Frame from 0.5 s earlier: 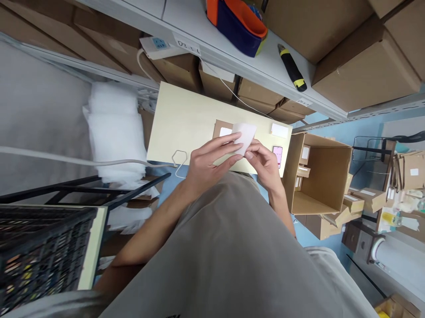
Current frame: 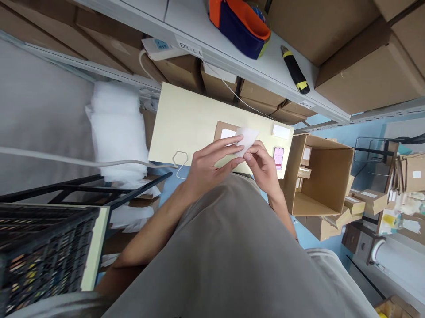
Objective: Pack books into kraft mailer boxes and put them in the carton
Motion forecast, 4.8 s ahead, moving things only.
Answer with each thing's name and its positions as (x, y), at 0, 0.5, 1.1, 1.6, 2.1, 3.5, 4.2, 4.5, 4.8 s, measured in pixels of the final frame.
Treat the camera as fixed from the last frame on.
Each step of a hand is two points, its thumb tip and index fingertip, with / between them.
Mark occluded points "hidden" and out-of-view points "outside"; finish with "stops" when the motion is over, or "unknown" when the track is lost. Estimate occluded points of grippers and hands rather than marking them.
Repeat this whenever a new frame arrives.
white adhesive label: (246, 141) (219, 137) (71, 144) (75, 122) (204, 141) (248, 152) (237, 146) (235, 142) (235, 140)
left hand: (243, 159)/(244, 149) (198, 128)/(204, 134) (37, 147)/(69, 157) (29, 126)/(70, 135) (193, 139)/(198, 144) (235, 149)/(238, 149) (227, 143)/(223, 144) (221, 138)/(220, 140) (221, 137)/(221, 138)
right hand: (244, 153)/(239, 159) (233, 142)/(234, 149) (141, 95)/(154, 105) (79, 97)/(105, 109) (207, 144)/(208, 148) (261, 157)/(258, 161) (249, 158)/(247, 162) (249, 143)/(251, 148) (246, 139)/(250, 143)

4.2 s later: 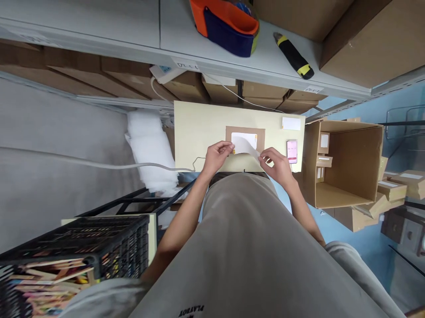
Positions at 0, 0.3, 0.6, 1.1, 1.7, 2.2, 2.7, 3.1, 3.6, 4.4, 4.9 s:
left hand: (235, 145)/(233, 146) (231, 141)/(230, 143) (230, 139)/(231, 140) (232, 141)/(232, 143) (231, 141)/(232, 143) (231, 141)/(232, 142) (231, 141)/(232, 142) (240, 145)/(232, 142) (233, 136)/(231, 137) (245, 147)/(241, 135) (242, 146)/(236, 133)
right hand: (258, 158)/(258, 162) (258, 141)/(261, 146) (255, 137)/(259, 140) (256, 140)/(259, 143) (255, 139)/(257, 142) (257, 140)/(257, 142) (257, 141)/(257, 143) (249, 143)/(256, 142) (254, 132)/(255, 139) (245, 144)/(249, 132) (246, 145)/(248, 134)

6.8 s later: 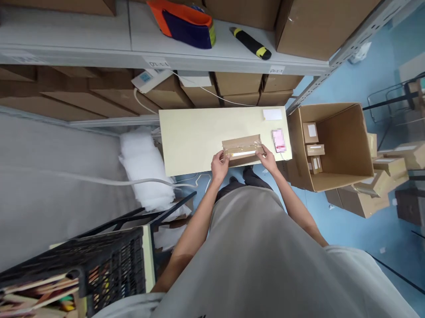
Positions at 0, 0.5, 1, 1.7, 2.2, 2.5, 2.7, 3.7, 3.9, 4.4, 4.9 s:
white adhesive label: (242, 155) (244, 164) (279, 151) (330, 176) (316, 176) (310, 173) hidden hidden hidden hidden hidden
kraft mailer box: (242, 150) (244, 156) (276, 143) (325, 171) (313, 171) (309, 167) (307, 169) (318, 154) hidden hidden hidden
left hand: (228, 156)/(224, 150) (232, 163)/(229, 159) (270, 148)/(261, 139) (326, 174)/(323, 174) (314, 169)/(309, 168) (311, 166)/(307, 163) unknown
right hand: (255, 151)/(259, 144) (254, 159)/(260, 150) (292, 144)/(286, 142) (334, 167)/(332, 169) (320, 168)/(319, 171) (314, 167)/(314, 169) (310, 170)/(312, 174) (319, 152)/(314, 153) (315, 148)/(309, 148) (239, 192)/(236, 185) (116, 286)/(130, 269)

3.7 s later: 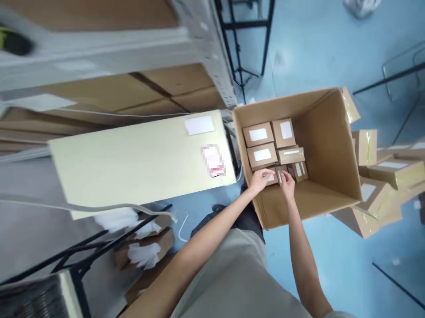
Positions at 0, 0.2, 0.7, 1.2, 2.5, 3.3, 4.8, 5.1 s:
left hand: (270, 175)/(274, 174) (222, 187)/(226, 183) outside outside outside outside outside outside
right hand: (281, 173)/(279, 172) (250, 183)/(251, 178) outside/(58, 292) outside outside outside outside outside

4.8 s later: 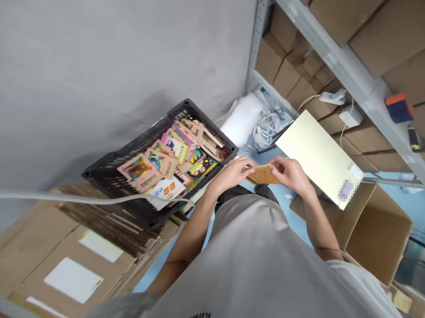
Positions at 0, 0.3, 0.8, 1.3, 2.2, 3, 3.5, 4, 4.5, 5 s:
thin orange and white book: (264, 174) (315, 171) (353, 153) (358, 131) (362, 129) (373, 140) (375, 140) (380, 153) (377, 148) (361, 132)
left hand: (254, 170)/(255, 171) (307, 167)/(299, 166) (345, 149)/(331, 148) (349, 132)/(335, 134) (353, 125)/(340, 130) (361, 134)/(347, 135) (365, 144)/(357, 145) (368, 148)/(352, 145) (374, 151)/(362, 150) (349, 129)/(336, 131)
right hand: (269, 167)/(269, 169) (322, 162)/(316, 161) (356, 160)/(346, 160) (364, 146)/(359, 146) (367, 134)/(353, 137) (377, 146)/(363, 146) (371, 150)/(362, 146) (388, 158)/(372, 155) (375, 155)/(362, 152) (369, 136)/(354, 138)

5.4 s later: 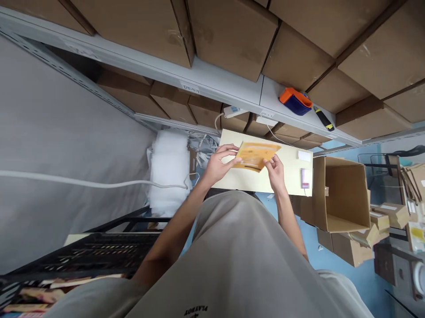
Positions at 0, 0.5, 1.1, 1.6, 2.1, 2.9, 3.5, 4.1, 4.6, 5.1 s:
thin orange and white book: (256, 155) (248, 155) (260, 154) (267, 156) (271, 159) (230, 148) stops
left hand: (242, 159)/(237, 158) (230, 155)/(226, 152) (250, 152)/(243, 157) (266, 158)/(264, 156) (273, 169)/(276, 163) (223, 157)/(225, 150) unknown
right hand: (263, 158)/(263, 157) (259, 159)/(261, 158) (273, 156)/(271, 162) (275, 161)/(269, 158) unknown

